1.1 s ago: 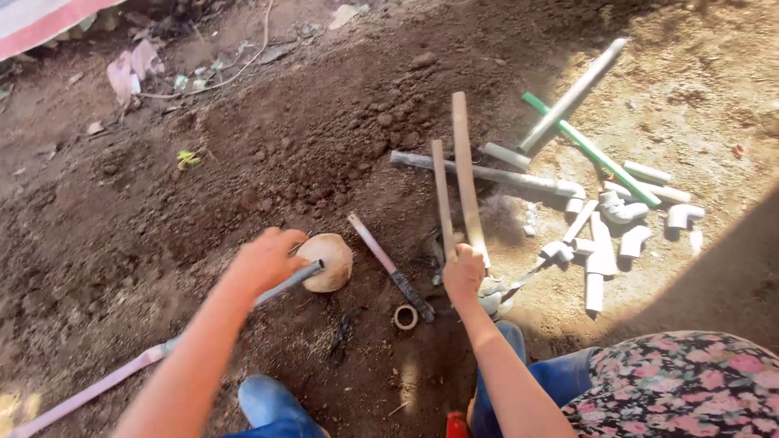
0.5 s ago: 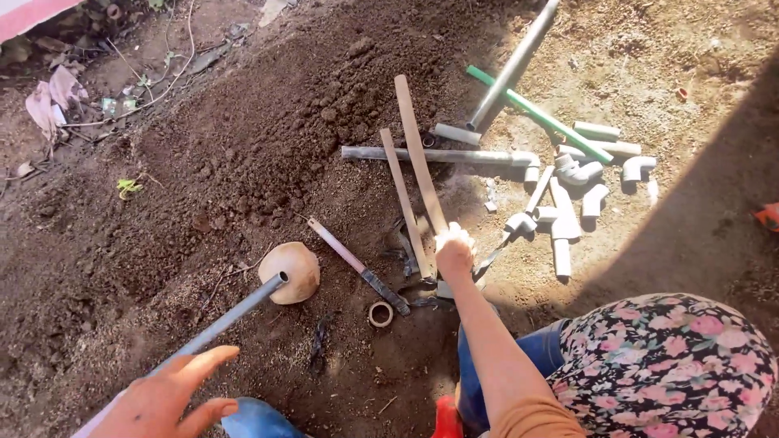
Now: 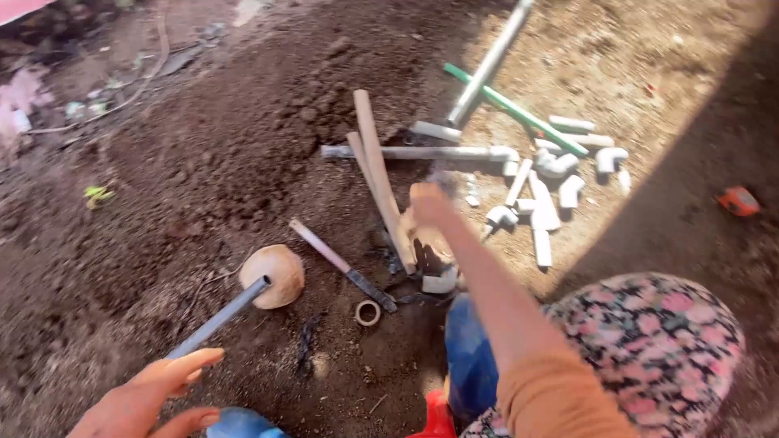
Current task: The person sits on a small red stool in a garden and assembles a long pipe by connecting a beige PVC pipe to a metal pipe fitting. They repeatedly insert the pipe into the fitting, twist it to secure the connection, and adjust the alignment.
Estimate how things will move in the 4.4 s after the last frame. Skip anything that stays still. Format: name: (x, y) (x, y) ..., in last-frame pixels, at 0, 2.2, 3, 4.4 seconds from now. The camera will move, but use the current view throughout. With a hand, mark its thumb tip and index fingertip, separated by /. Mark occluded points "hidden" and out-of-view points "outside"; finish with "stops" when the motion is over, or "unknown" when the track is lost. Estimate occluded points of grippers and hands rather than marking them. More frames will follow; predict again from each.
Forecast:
long beige PVC pipe: (379, 180) (389, 171) (389, 171) (360, 140)
short thin beige pipe: (379, 204) (379, 204) (379, 204) (359, 167)
left hand: (218, 407)/(230, 350) (203, 412)/(189, 394) outside/(202, 397) outside/(172, 414)

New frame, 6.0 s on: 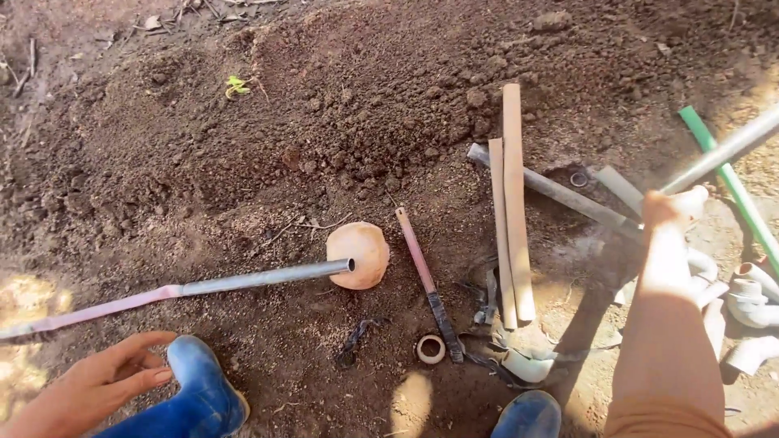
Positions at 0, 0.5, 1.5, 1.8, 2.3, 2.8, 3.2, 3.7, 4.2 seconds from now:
long beige PVC pipe: (515, 202) (515, 202) (521, 197) (527, 190) (473, 169) (314, 161) (286, 171) (343, 130) (435, 130)
straight grey pipe: (730, 148) (660, 170) (307, 269) stops
left hand: (170, 369)/(181, 340) (194, 403)/(211, 350) outside/(178, 396) outside/(191, 378) (237, 380)/(246, 337) (192, 321)/(289, 246) (200, 327)/(274, 272) (260, 306)/(276, 242) (292, 338)/(288, 278)
right hand: (653, 181)/(693, 193) (615, 198)/(617, 202) (499, 287)/(529, 282) (522, 290)/(532, 288) (437, 253)/(443, 260) (329, 256)/(325, 234) (254, 301)/(260, 296) (285, 306)/(294, 256) (306, 299)/(299, 245)

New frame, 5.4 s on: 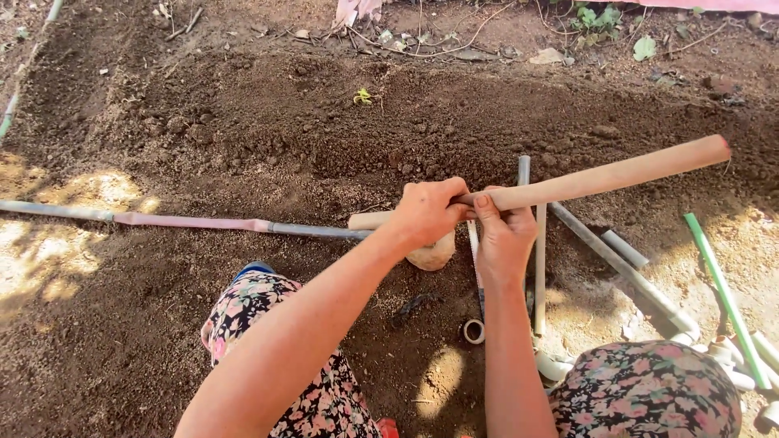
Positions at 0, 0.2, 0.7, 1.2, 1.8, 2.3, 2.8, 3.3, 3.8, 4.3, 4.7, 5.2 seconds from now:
long beige PVC pipe: (536, 193) (487, 193) (479, 200) (431, 213) (411, 211) (409, 218) (412, 225) (457, 216) (480, 205) (530, 199) (550, 193) (577, 189)
left hand: (469, 209)/(464, 203) (446, 213)/(444, 196) (464, 211)/(461, 201) (464, 223)/(460, 199) (449, 213)/(443, 201) (464, 206)/(461, 200) (464, 220)/(459, 214) (454, 231)/(452, 210) (469, 221)/(463, 210) (468, 220)/(461, 208) (447, 229)/(447, 209) (463, 219)/(457, 207)
right hand: (477, 196)/(481, 189) (481, 200)/(488, 180) (474, 196)/(482, 188) (474, 198)/(478, 186) (481, 197)/(488, 182) (475, 197)/(483, 190) (508, 190)/(510, 189) (551, 189)/(549, 182) (487, 194)/(488, 192) (495, 197)/(492, 192) (522, 191)/(516, 186) (479, 202)/(482, 194)

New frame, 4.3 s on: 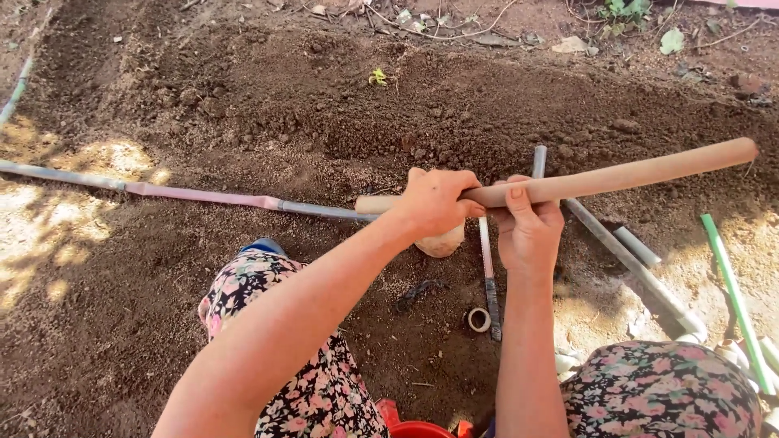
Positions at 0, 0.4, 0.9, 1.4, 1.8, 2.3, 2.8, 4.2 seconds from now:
long beige PVC pipe: (550, 189) (572, 183) (602, 180) (602, 182) (598, 176) (588, 166) (435, 150) (678, 225)
long grey and pink joined pipe: (231, 198) (231, 198) (231, 198) (231, 198) (231, 198) (231, 198) (212, 192) (222, 235)
left hand: (485, 207)/(477, 196) (463, 216)/(462, 195) (480, 206)/(475, 194) (476, 210)/(475, 192) (469, 216)/(468, 195) (454, 230)/(449, 208) (431, 252)/(428, 229) (440, 221)/(435, 205)
right hand: (514, 185)/(511, 180) (543, 180)/(536, 175) (498, 190)/(501, 181) (492, 191)/(498, 182) (496, 189)/(501, 185) (473, 202)/(485, 201) (434, 235)/(451, 210) (608, 202)/(641, 180)

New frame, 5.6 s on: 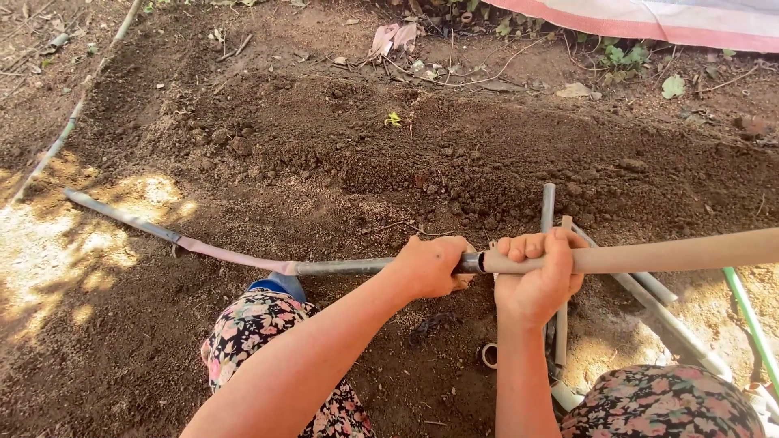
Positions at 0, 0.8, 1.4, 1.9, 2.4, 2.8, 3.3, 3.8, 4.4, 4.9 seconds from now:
long beige PVC pipe: (633, 258) (631, 232) (638, 235) (634, 235) (622, 229) (622, 226) (619, 226) (611, 226) (601, 223) (596, 211)
long grey and pink joined pipe: (258, 263) (262, 272) (271, 277) (267, 281) (259, 281) (260, 282) (262, 281) (254, 280) stops
left hand: (471, 284)/(460, 262) (490, 291)/(479, 269) (491, 282)/(488, 268) (485, 283)/(476, 275) (480, 288)/(470, 273) (478, 292)/(475, 268) (477, 291)/(469, 271) (469, 292)/(461, 271) (457, 290)/(452, 268) (461, 289)/(454, 267)
right hand: (558, 229)/(556, 239) (563, 225)/(550, 235) (562, 225)/(547, 238) (557, 226)/(543, 238) (536, 226)/(525, 237) (537, 223)/(524, 237) (538, 222)/(523, 238) (530, 225)/(516, 240) (513, 227)/(498, 242) (488, 227)/(496, 242)

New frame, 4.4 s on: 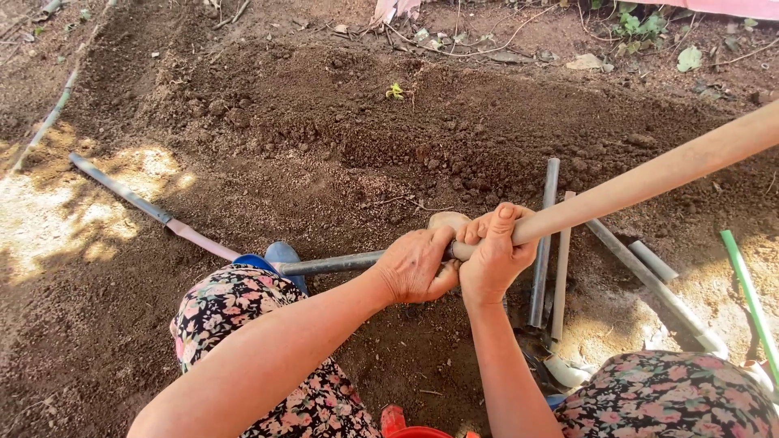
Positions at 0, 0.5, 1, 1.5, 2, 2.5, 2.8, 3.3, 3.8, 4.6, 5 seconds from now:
long beige PVC pipe: (605, 198) (601, 186) (596, 193) (599, 204) (599, 209) (593, 218) (619, 173) (680, 123) (654, 126) (628, 162) (621, 178)
long grey and pink joined pipe: (239, 257) (241, 260) (245, 263) (243, 262) (247, 262) (240, 259) (242, 259) (270, 235) (317, 228) (305, 218) (302, 219)
left hand: (454, 267)/(449, 245) (458, 266)/(451, 244) (457, 274)/(452, 246) (456, 271)/(448, 246) (453, 272)/(450, 247) (452, 281)/(448, 247) (467, 250)/(472, 216) (499, 220)/(505, 206) (495, 222)/(489, 197) (481, 226)/(488, 192) (482, 220)/(499, 189)
right hand: (513, 203)/(497, 219) (487, 202)/(495, 218) (482, 204)/(489, 226) (485, 204)/(487, 226) (485, 205)/(485, 226) (483, 211)/(477, 236) (524, 170)/(500, 199) (545, 197)/(539, 174) (521, 194)/(519, 175) (532, 201)/(525, 188) (502, 207)/(507, 196)

